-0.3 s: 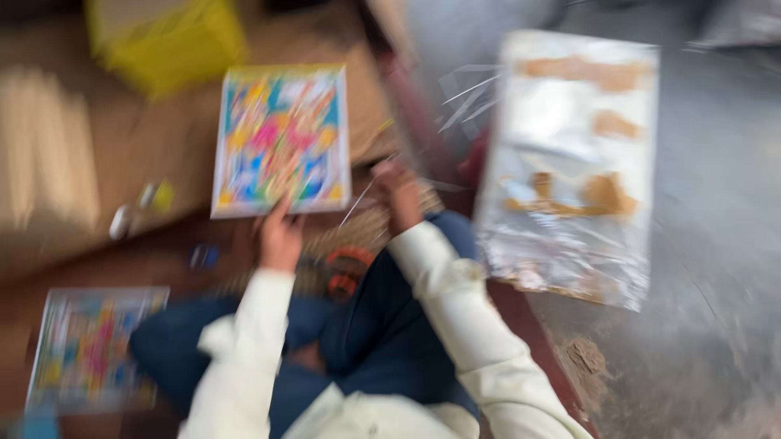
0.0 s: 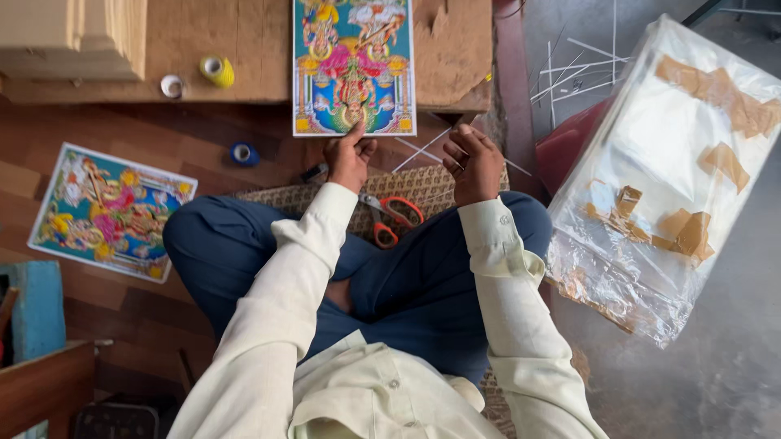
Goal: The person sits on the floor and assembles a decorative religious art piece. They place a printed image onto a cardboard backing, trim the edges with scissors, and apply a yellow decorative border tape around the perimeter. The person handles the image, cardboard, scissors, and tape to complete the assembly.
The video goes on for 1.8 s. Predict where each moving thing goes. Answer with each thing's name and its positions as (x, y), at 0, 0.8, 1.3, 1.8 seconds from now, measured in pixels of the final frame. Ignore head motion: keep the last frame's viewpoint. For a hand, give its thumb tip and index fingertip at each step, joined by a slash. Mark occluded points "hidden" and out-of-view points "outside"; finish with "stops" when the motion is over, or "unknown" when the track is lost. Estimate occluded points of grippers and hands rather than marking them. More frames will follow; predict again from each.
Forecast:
colorful deity print on backing: (354, 59) (364, 86) (355, 68) (352, 69)
thin white strip: (420, 142) (367, 142) (368, 127) (369, 128)
left hand: (364, 111)/(360, 108) (312, 124)/(309, 122) (308, 114)/(306, 106) (308, 124)/(305, 120)
right hand: (467, 131)/(462, 130) (427, 125)/(425, 128) (424, 103)/(424, 104) (426, 104)/(426, 98)

